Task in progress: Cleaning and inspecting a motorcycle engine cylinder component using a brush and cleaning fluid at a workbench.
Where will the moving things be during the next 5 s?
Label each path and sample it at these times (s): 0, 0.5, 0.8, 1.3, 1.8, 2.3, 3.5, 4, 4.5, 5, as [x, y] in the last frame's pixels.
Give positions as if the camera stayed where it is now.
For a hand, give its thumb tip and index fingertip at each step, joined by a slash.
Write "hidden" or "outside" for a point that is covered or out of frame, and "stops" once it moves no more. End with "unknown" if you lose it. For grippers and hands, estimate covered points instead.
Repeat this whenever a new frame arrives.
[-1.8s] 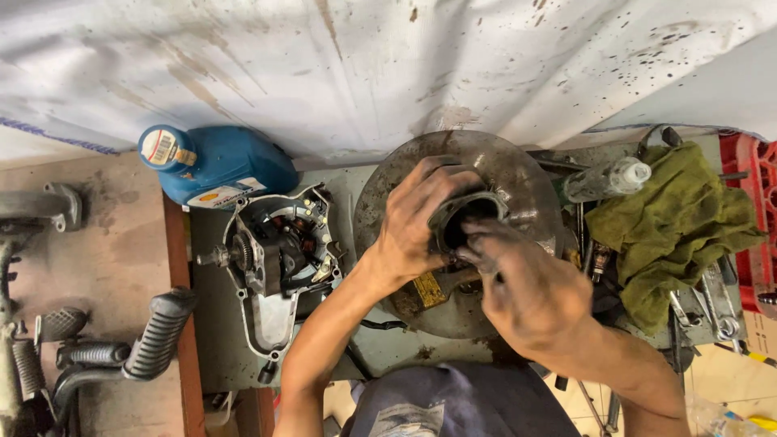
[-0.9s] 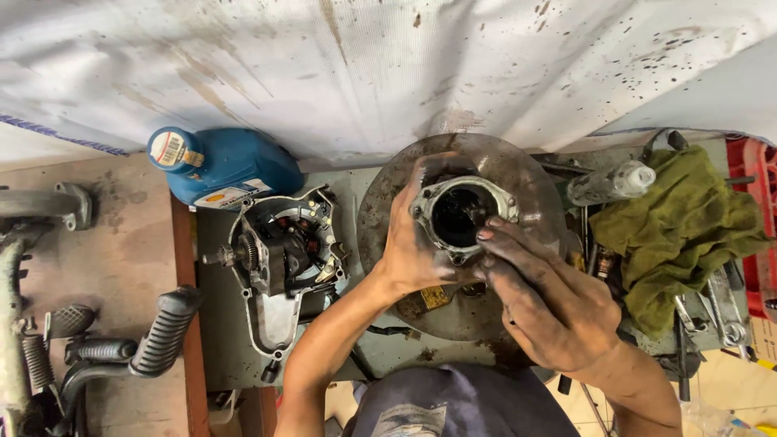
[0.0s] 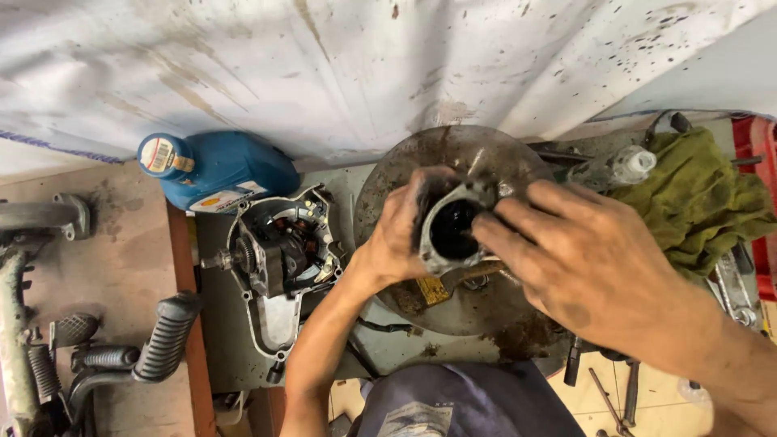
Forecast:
flanged metal cylinder housing: [455, 226] [459, 211] [460, 233] [460, 224] [470, 235] [475, 211] [451, 244] [444, 210] [451, 206] [439, 220]
small greasy paintbrush with silvery handle: [486, 222] [482, 214] [482, 239] [481, 233] [491, 223] [500, 213] hidden [461, 213] hidden hidden
left hand: [478, 255]/[430, 173] [481, 223]/[406, 206] [482, 266]/[475, 191] [493, 246]/[461, 180] [495, 250]/[449, 205] [472, 257]/[460, 178] [414, 199]/[459, 188] [407, 162]/[435, 158] [414, 165]/[439, 165] [401, 182]/[443, 178]
right hand: [517, 258]/[493, 214] [493, 234]/[511, 210] [524, 254]/[501, 224] [519, 235]/[509, 207] [517, 281]/[502, 253] [535, 257]/[514, 220] [489, 264]/[460, 228] [491, 227]/[495, 194] [491, 245]/[473, 198] [476, 243]/[463, 213]

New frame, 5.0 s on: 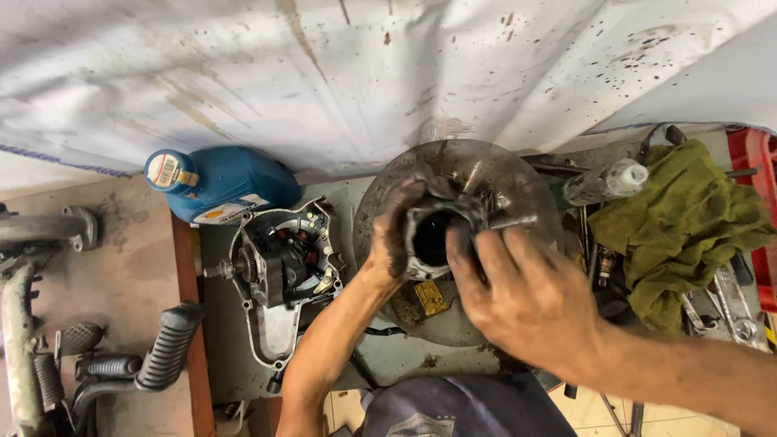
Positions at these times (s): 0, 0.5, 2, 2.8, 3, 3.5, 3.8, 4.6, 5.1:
flanged metal cylinder housing: [437, 235] [435, 230] [445, 237] [456, 226] [470, 232] [478, 261] [465, 250] [480, 286] [479, 288]
small greasy paintbrush with silvery handle: hidden hidden [497, 277] [519, 249] [526, 240] [532, 309] [502, 319] [506, 364] [513, 366]
left hand: [400, 199]/[441, 195] [403, 184]/[444, 186] [425, 191]/[437, 192] [431, 186]/[442, 179] [435, 210]/[469, 205] [486, 295]/[478, 208] [492, 277]/[470, 211] [483, 331]/[503, 247] [462, 335]/[499, 256]
right hand: [473, 258]/[460, 229] [470, 273]/[453, 242] [537, 302]/[521, 271] [551, 282]/[542, 240] [559, 285]/[561, 259] [519, 311]/[540, 293] [501, 333]/[507, 312] [495, 359]/[489, 326] [503, 372]/[495, 331]

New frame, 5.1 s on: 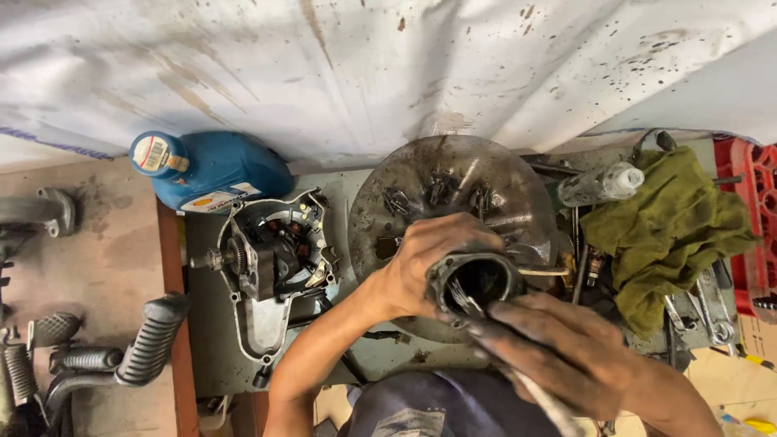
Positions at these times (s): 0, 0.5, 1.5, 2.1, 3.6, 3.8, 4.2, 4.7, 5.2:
flanged metal cylinder housing: [475, 283] [488, 264] [482, 255] [484, 255] [464, 251] [463, 244] [463, 251] [459, 241] [440, 252]
small greasy paintbrush with silvery handle: [510, 362] [550, 310] [535, 309] [531, 311] [517, 260] [509, 254] [499, 264] [536, 243] [552, 244]
left hand: [457, 331]/[495, 250] [479, 304]/[486, 222] [481, 305]/[487, 217] [502, 279]/[425, 226] [486, 298]/[478, 219] [488, 291]/[478, 215] [462, 309]/[452, 205] [461, 292]/[476, 205] [429, 297]/[433, 214]
right hand: [499, 368]/[491, 327] [532, 320]/[547, 285] [524, 325]/[535, 289] [519, 322]/[535, 290] [525, 298]/[540, 266] [544, 279]/[538, 249] [532, 304]/[526, 284] [553, 284]/[558, 258] [587, 261]/[557, 226]

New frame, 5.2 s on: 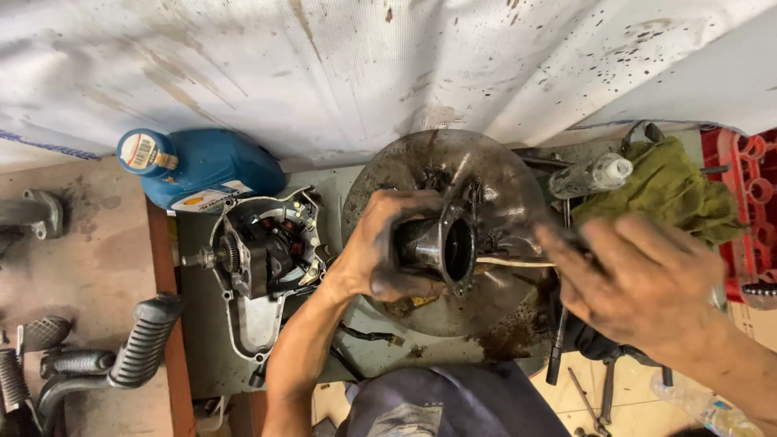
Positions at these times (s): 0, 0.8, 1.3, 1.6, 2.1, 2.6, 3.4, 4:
flanged metal cylinder housing: [437, 245] [451, 253] [448, 244] [448, 234] [442, 223] [457, 241] [454, 229] [453, 242]
small greasy paintbrush with silvery handle: [549, 237] [527, 259] [517, 261] [519, 249] [563, 249] [542, 262] hidden hidden
left hand: [426, 291]/[430, 207] [434, 298]/[475, 218] [415, 302]/[465, 209] [424, 291]/[467, 209] [445, 249]/[459, 202] [463, 278]/[490, 295] [429, 280]/[411, 187] [435, 290]/[422, 237]
right hand: [584, 253]/[553, 218] [548, 284]/[516, 266] [545, 279]/[526, 256] [554, 283]/[524, 259] [554, 252]/[561, 242] [530, 258]/[528, 237] [485, 280]/[484, 264] [498, 288]/[490, 255]

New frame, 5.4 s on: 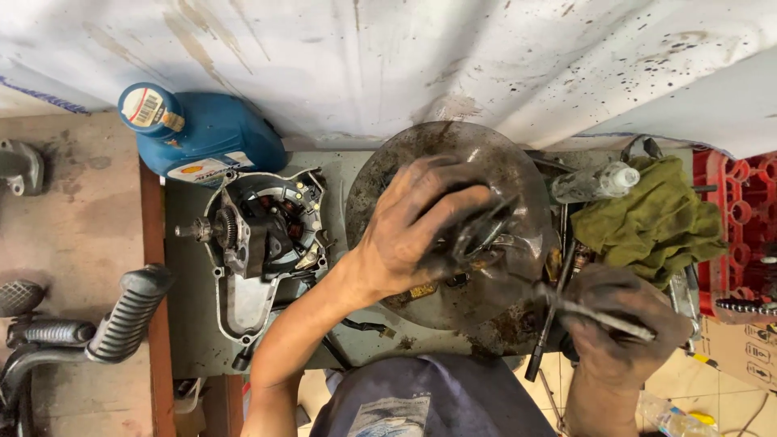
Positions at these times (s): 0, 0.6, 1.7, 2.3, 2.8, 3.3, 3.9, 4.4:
flanged metal cylinder housing: [474, 228] [474, 259] [449, 226] [456, 231] [463, 232] [462, 229] [459, 234] [464, 235]
small greasy paintbrush with silvery handle: [578, 311] [595, 293] [533, 287] [526, 304] [537, 275] [538, 304] [602, 316] [541, 289]
left hand: [467, 252]/[485, 190] [459, 321]/[486, 206] [449, 196]/[448, 165] [463, 194]/[454, 194] [471, 191]/[466, 183] [465, 187]/[464, 183] [457, 179]/[470, 182] [470, 198]/[476, 194]
right hand: [571, 321]/[593, 299] [586, 308]/[638, 265] [519, 285]/[521, 273] [512, 298]/[518, 282] [527, 283]/[531, 267] [517, 305]/[522, 290] [584, 300]/[609, 295] [524, 284]/[523, 270]

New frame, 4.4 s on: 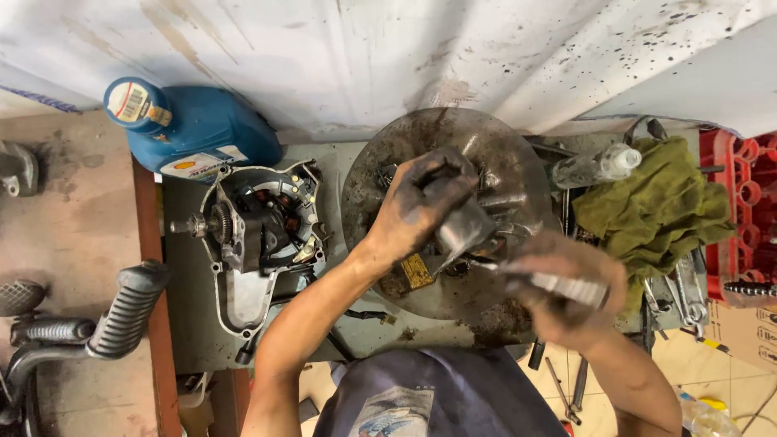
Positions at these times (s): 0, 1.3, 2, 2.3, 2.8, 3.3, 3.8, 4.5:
flanged metal cylinder housing: [461, 226] [469, 216] [467, 218] [447, 215] [456, 213] [434, 191] [441, 197] [435, 188]
small greasy paintbrush with silvery handle: [539, 279] [517, 309] [553, 215] [555, 321] [494, 299] [502, 323] [492, 283] [491, 246]
left hand: [466, 188]/[473, 184] [465, 181]/[469, 175] [462, 177]/[465, 168] [433, 159]/[453, 160] [446, 163]/[458, 166] [420, 152]/[447, 144] [414, 157]/[422, 137] [405, 136]/[430, 140]
right hand: [523, 275]/[521, 261] [508, 300]/[498, 289] [534, 227]/[551, 207] [529, 310]/[540, 303] [485, 302]/[483, 293] [487, 321]/[484, 304] [475, 276]/[491, 265] [483, 253]/[493, 247]

